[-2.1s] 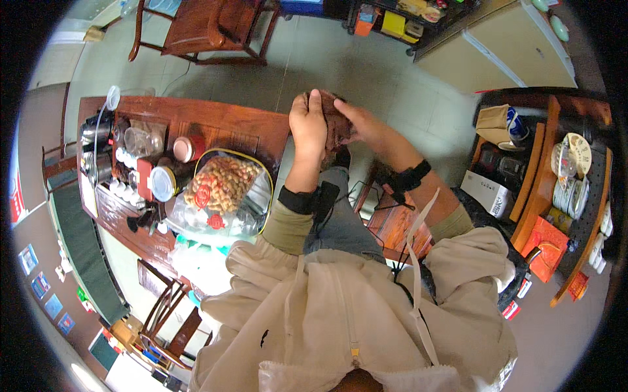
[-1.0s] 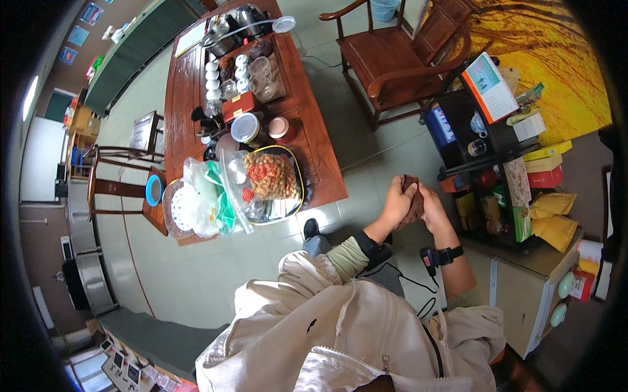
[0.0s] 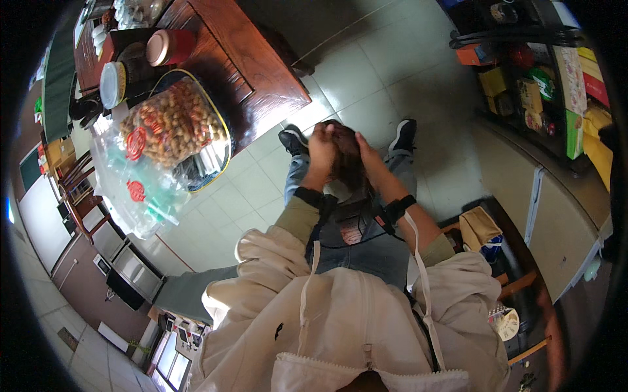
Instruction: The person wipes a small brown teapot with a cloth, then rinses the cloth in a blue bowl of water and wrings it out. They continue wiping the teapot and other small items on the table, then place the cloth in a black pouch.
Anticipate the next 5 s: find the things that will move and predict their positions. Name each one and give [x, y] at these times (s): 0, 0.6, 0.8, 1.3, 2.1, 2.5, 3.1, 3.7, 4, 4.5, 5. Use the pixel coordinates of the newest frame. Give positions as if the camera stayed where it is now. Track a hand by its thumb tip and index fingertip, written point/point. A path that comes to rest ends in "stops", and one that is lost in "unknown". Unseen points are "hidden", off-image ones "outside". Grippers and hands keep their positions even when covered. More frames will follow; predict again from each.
brown cloth: [346, 157] [341, 148] [338, 146] [343, 140] [372, 148] [350, 200] [308, 191] [331, 183] [338, 177] [320, 180] [285, 177]
left hand: [332, 124]/[333, 129] [327, 136]/[324, 139] [328, 137]/[325, 139] [333, 126]/[324, 125] [369, 148]/[373, 120] [349, 200]/[355, 176] [306, 190]/[308, 169] [331, 182]/[338, 164] [340, 175]/[347, 156] [319, 179]/[324, 159] [280, 175]/[280, 157]
right hand: [357, 136]/[350, 141] [351, 208]/[356, 209] [352, 214]/[356, 214] [346, 185]/[352, 185] [423, 117]/[425, 112] [407, 237]/[403, 229] [395, 239]/[394, 229] [386, 251]/[388, 241] [386, 247]/[389, 237] [401, 233]/[400, 221] [403, 205]/[402, 197]

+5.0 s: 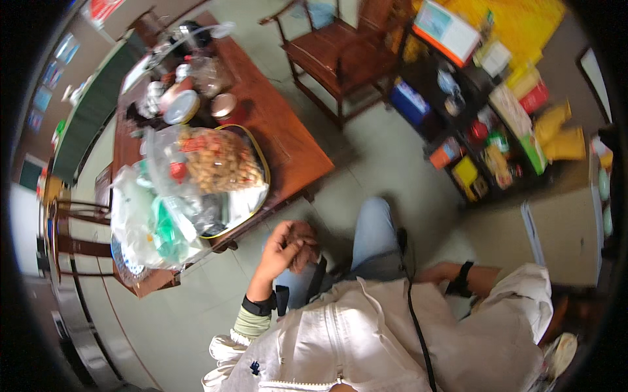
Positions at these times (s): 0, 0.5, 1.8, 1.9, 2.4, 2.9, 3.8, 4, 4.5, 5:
brown cloth: [304, 245] [318, 226] hidden hidden hidden hidden hidden hidden hidden hidden
black zippered pouch: hidden [431, 320] [417, 295] [413, 301] [401, 297] [399, 300] [404, 309] [402, 309] stops
left hand: [300, 243]/[301, 224] [307, 224]/[311, 208] [404, 310]/[438, 316] [385, 311]/[403, 322] [357, 303]/[366, 309] [381, 320]/[379, 314] [375, 322]/[358, 314] stops
right hand: [415, 291]/[411, 288] [418, 351]/[412, 349] [422, 321]/[424, 315] [423, 318]/[429, 309] [428, 308]/[429, 290] [414, 306]/[432, 287] [432, 327]/[425, 301] [431, 323]/[427, 300] [427, 322]/[419, 310] [419, 325]/[416, 306]

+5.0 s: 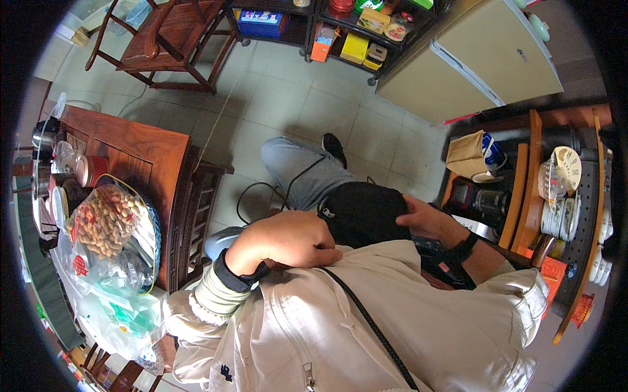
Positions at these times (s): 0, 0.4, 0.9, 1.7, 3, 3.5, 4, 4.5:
brown cloth: hidden hidden hidden hidden [269, 284] [283, 278] [284, 268] [288, 235]
black zippered pouch: [363, 213] [364, 212] [361, 211] [362, 211] [365, 217] [365, 216] [367, 214] [375, 223]
left hand: [339, 259]/[318, 257] [335, 259]/[321, 256] [332, 258]/[319, 255] [336, 260]/[322, 257] [324, 252]/[315, 249] [333, 239]/[313, 227] [326, 232]/[315, 220] [337, 218]/[328, 214]
right hand: [397, 221]/[382, 201] [401, 220]/[389, 198] [398, 211]/[381, 192] [401, 210]/[381, 190] [346, 197]/[341, 193] [336, 214]/[331, 207] [341, 211]/[331, 203] [358, 207]/[354, 200]

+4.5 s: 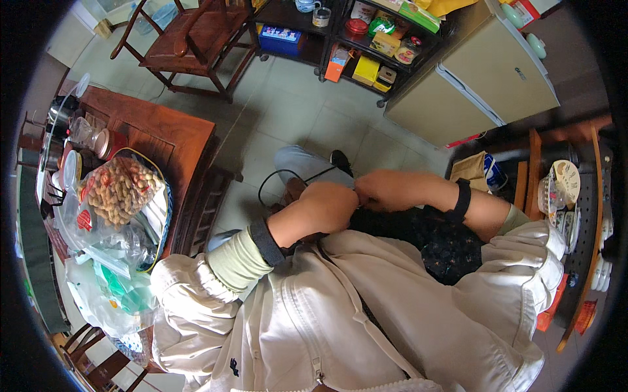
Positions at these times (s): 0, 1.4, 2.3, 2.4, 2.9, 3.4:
left hand: [345, 214]/[337, 211] [348, 251]/[358, 253] [358, 248]/[362, 242] [362, 252]/[366, 246] [373, 257]/[388, 254] [371, 264]/[373, 263]
right hand: [366, 205]/[362, 200] [402, 234]/[410, 226] [401, 212]/[409, 206] [396, 219]/[405, 204] [395, 239]/[401, 213] [404, 222]/[404, 217]

